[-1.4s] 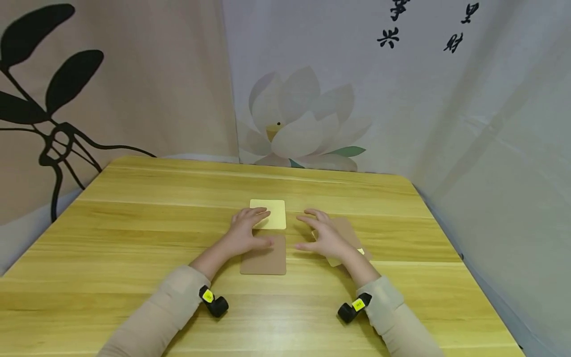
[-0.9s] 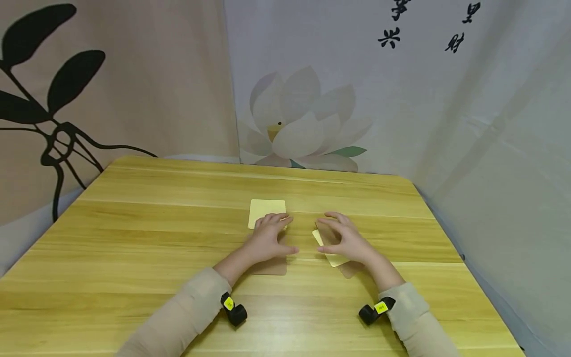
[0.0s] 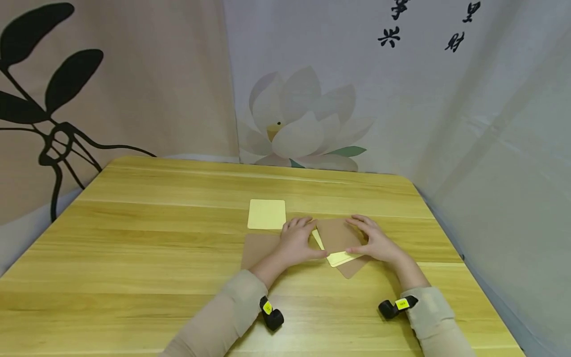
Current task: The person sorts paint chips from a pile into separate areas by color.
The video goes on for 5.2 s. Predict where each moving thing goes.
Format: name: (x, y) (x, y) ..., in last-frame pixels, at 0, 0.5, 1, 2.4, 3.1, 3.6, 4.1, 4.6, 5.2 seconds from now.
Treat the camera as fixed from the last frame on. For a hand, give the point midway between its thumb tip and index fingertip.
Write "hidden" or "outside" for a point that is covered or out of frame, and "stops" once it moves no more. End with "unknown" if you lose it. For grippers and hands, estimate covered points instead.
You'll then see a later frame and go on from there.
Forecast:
brown square paint chip: (339, 235) (339, 235) (339, 235) (316, 239) (307, 241) (292, 245) (272, 250) (264, 253) (263, 253)
left hand: (319, 237) (322, 237) (323, 237) (301, 240) (291, 241) (275, 246) (255, 250) (246, 253) (247, 253)
right hand: (341, 234) (340, 234) (339, 235) (317, 240) (308, 245) (295, 250) (277, 254) (268, 257) (269, 258)

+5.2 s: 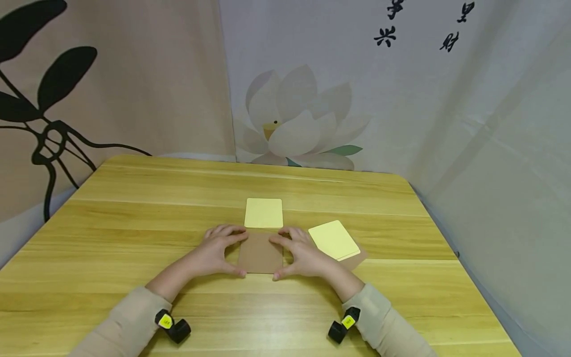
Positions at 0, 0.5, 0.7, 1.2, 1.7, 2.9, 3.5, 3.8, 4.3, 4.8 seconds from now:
yellow square paint chip: (334, 240) (334, 240) (334, 240) (334, 240) (334, 240) (334, 241) (334, 240) (330, 237) (315, 233) (293, 227)
left hand: (244, 252) (254, 246) (262, 244) (288, 244) (312, 245) (324, 246) (323, 245) (317, 241) (303, 237) (281, 230)
right hand: (266, 257) (281, 253) (292, 250) (315, 244) unknown

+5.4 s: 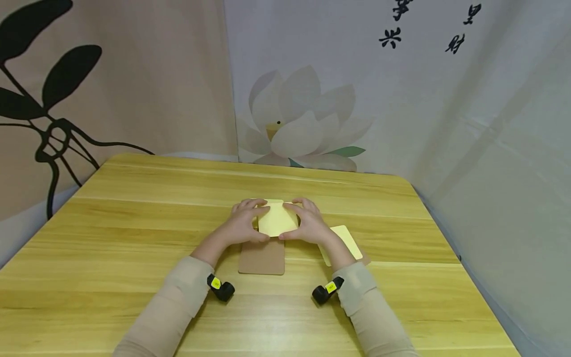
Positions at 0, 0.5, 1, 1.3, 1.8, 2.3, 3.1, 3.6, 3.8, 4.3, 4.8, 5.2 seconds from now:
yellow square paint chip: (277, 219) (269, 214) stops
left hand: (265, 222) (257, 216) (254, 214) unknown
right hand: (276, 220) (268, 214) (265, 212) (264, 213) (265, 213) (268, 221) (299, 234) (318, 240) (326, 244) (335, 246) stops

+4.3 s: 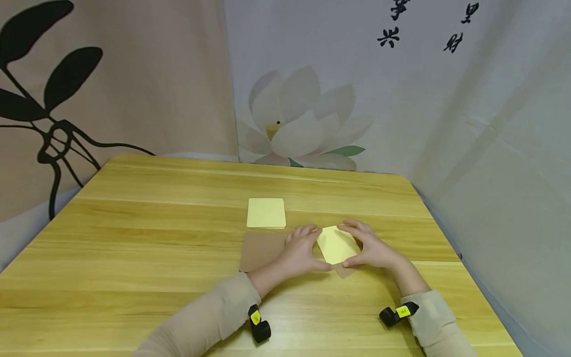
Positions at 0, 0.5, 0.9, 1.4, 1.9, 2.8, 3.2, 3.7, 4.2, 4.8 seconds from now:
yellow square paint chip: (338, 245) (339, 245) (338, 246) (338, 247) (337, 247) (311, 233) (292, 228) (277, 220) (269, 215) (265, 212)
left hand: (321, 247) (324, 248) (324, 249) (325, 250) (325, 252) (298, 236) (280, 230) (266, 222) (257, 216) (253, 212)
right hand: (335, 245) (336, 245) (335, 246) (335, 246) (334, 246) (308, 234) (290, 227) (276, 219) (267, 214) (264, 211)

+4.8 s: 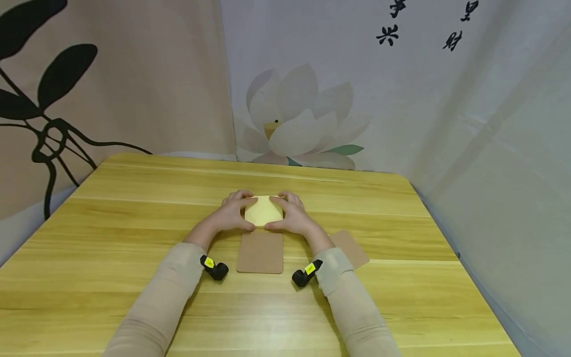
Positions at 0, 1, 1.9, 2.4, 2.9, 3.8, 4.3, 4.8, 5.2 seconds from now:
left hand: (251, 212) (252, 211) (259, 216) (267, 217) (287, 229) (326, 252) (333, 257) stops
right hand: (262, 210) (261, 210) (272, 221) (288, 229) (311, 236) (335, 247) (343, 251) stops

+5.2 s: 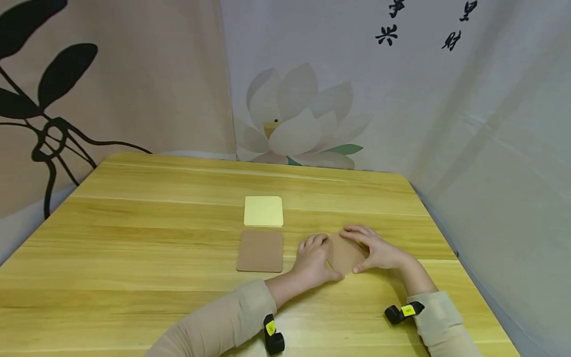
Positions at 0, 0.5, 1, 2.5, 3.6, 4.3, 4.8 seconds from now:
brown square paint chip: (345, 253) (345, 253) (343, 252) (298, 248) (263, 250) stops
left hand: (332, 258) (332, 257) (330, 255) (286, 249) (251, 251) stops
right hand: (341, 251) (340, 252) (337, 251) (297, 249) (267, 252) stops

